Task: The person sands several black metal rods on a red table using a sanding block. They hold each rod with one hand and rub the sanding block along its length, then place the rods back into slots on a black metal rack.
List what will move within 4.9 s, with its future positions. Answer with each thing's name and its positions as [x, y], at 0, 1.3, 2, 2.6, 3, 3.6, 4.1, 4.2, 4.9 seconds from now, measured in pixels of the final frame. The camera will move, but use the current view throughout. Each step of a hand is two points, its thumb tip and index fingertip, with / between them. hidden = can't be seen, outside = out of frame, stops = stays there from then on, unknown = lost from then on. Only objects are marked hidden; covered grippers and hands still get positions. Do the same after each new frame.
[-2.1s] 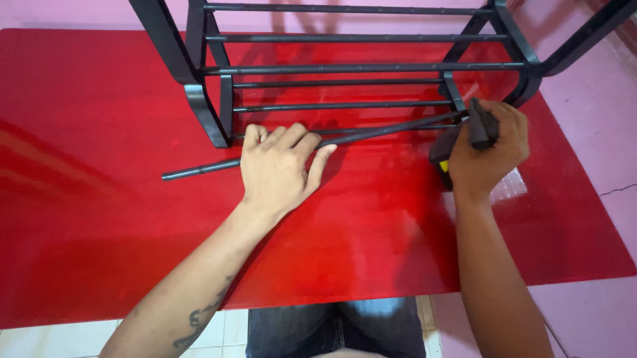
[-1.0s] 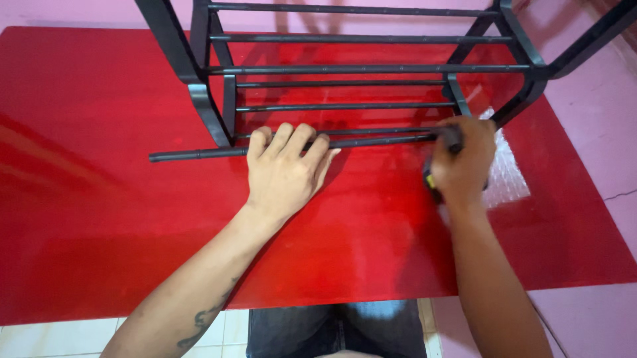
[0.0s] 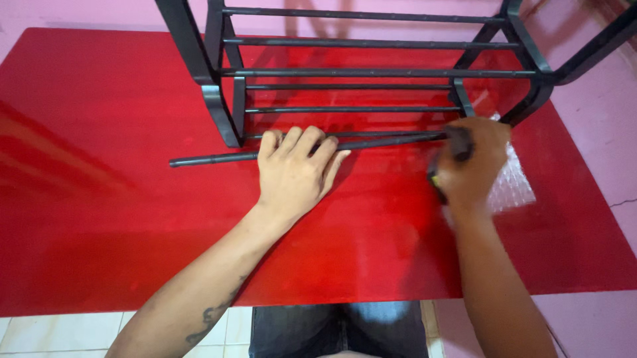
black metal rod: [333, 148] [333, 152] [302, 141] [387, 121] [357, 138] [419, 109] [374, 161] stops
gray and yellow sanding cloth: [450, 159] [423, 167] [407, 194] [415, 240] [409, 235] [383, 184] [382, 177] [393, 172] [375, 182]
left hand: [345, 150]/[333, 143] [349, 155]/[333, 151] [343, 166]/[339, 150] [384, 196]/[369, 169] [365, 173]/[375, 151] [357, 177]/[359, 156] [349, 173]/[354, 162] [347, 171]/[352, 159] [351, 166]/[350, 159]
right hand: [452, 139]/[452, 126] [415, 146]/[414, 131] [386, 191]/[384, 172] [404, 213]/[411, 199] [406, 212]/[404, 177] [381, 190]/[370, 163] [381, 175]/[374, 162] [395, 164]/[392, 148] [371, 180]/[365, 164]

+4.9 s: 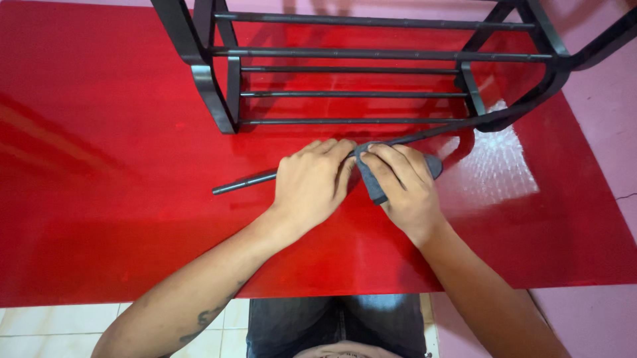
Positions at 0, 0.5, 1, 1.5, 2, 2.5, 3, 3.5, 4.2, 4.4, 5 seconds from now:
black metal rod: [376, 148] [377, 147] [365, 148] [355, 148] [355, 151] [354, 150] [344, 148] [333, 144] [339, 141] [350, 142] [121, 203]
gray and yellow sanding cloth: [378, 174] [383, 173] [393, 163] [403, 160] [401, 165] [421, 160] [430, 159] [441, 154] [473, 140] [451, 149] [315, 199]
left hand: [354, 157]/[353, 149] [359, 156]/[353, 151] [351, 157]/[361, 138] [340, 163]/[358, 140] [359, 156]/[357, 143] [354, 152]/[342, 155] [356, 149]/[347, 140] [351, 145]/[347, 140] [350, 145]/[346, 133] [358, 143]/[349, 134] [140, 211]/[134, 203]
right hand: [374, 171]/[369, 154] [376, 165]/[370, 155] [388, 158]/[387, 143] [406, 158]/[404, 135] [391, 154]/[394, 145] [417, 148]/[422, 135] [436, 144]/[438, 123] [456, 140]/[455, 116] [483, 134]/[493, 113] [465, 141]/[472, 121] [281, 226]/[278, 199]

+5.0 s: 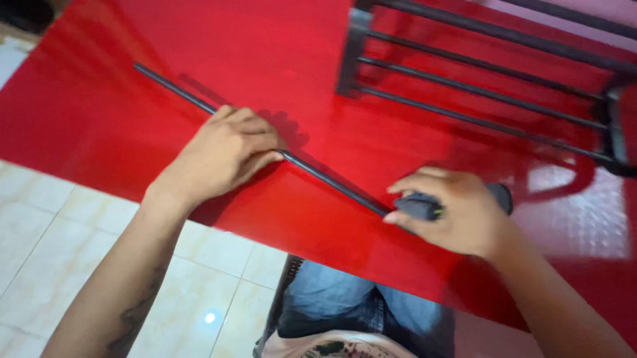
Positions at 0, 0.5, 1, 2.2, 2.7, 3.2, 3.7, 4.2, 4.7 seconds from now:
black metal rod: [271, 147] [158, 106] [198, 61] [218, 36] stops
gray and yellow sanding cloth: [430, 205] [325, 142] [289, 119] [328, 192] [343, 168] stops
left hand: [280, 159]/[274, 150] [167, 100]/[166, 91] [204, 61]/[191, 58] [274, 91]/[274, 72] outside unknown
right hand: [396, 218]/[401, 192] [238, 120]/[241, 103] [224, 72]/[217, 39] [262, 144]/[284, 118] [463, 7]/outside unknown

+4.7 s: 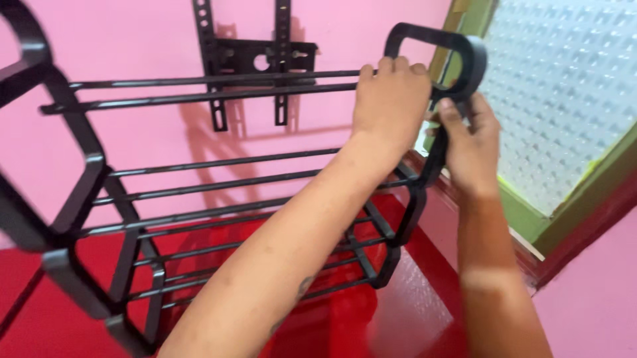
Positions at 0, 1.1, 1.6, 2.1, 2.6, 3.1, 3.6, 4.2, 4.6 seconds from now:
black metal rod: [244, 94] [288, 121] outside outside outside outside [271, 344] [258, 346] [263, 349]
gray and yellow sanding cloth: outside outside outside outside outside outside [331, 350] [308, 352] [308, 347]
left hand: [413, 93]/[413, 77] [430, 136]/[450, 105] outside/[421, 346] outside outside outside/[245, 352] outside [276, 344]/[268, 338] [268, 355]/[260, 348]
right hand: [445, 102]/[445, 91] [483, 134]/[495, 119] [525, 238]/[514, 239] outside outside outside/[282, 331] [321, 326]/[324, 308] outside/[291, 340] outside/[292, 320]

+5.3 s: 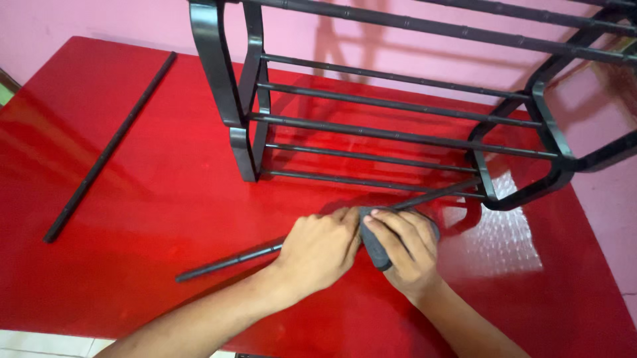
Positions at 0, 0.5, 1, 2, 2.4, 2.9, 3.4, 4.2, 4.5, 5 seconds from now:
black metal rod: [333, 228] [323, 232] [304, 229] stops
gray and yellow sanding cloth: [383, 239] [381, 237] [397, 224] [383, 229] [383, 230] [396, 227] [392, 228] [396, 231] [395, 225] [384, 231]
left hand: [360, 230]/[352, 219] [357, 228]/[355, 207] stops
right hand: [376, 231]/[373, 218] [383, 230]/[383, 213] [397, 221]/[396, 203] [385, 217]/[384, 206] [381, 221]/[381, 208] [391, 218]/[391, 206] [385, 223]/[384, 208] [393, 223]/[388, 207] [394, 221]/[390, 205] [384, 223]/[381, 211]

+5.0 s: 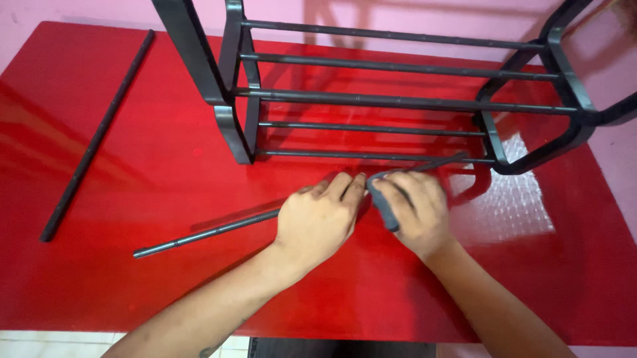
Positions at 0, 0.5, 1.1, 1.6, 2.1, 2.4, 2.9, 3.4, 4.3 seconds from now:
black metal rod: [303, 205] [306, 205] [321, 206] [321, 208] [325, 208] [325, 204] [313, 204] stops
gray and yellow sanding cloth: [386, 201] [386, 202] [403, 198] [401, 204] [410, 201] [401, 203] [403, 195] [396, 204] [400, 201]
left hand: [353, 198]/[356, 176] [360, 197]/[358, 176] [365, 195]/[347, 197] [366, 201]/[351, 196] [364, 199]/[351, 193] [365, 197]/[359, 186] [358, 195]/[357, 185] [356, 197]/[364, 177] [361, 194]/[364, 177]
right hand: [386, 194]/[382, 180] [385, 197]/[379, 181] [391, 191]/[391, 180] [390, 196]/[386, 188] [395, 193]/[390, 182] [388, 199]/[384, 190] [394, 188]/[390, 177] [392, 193]/[388, 179] [397, 192]/[395, 180]

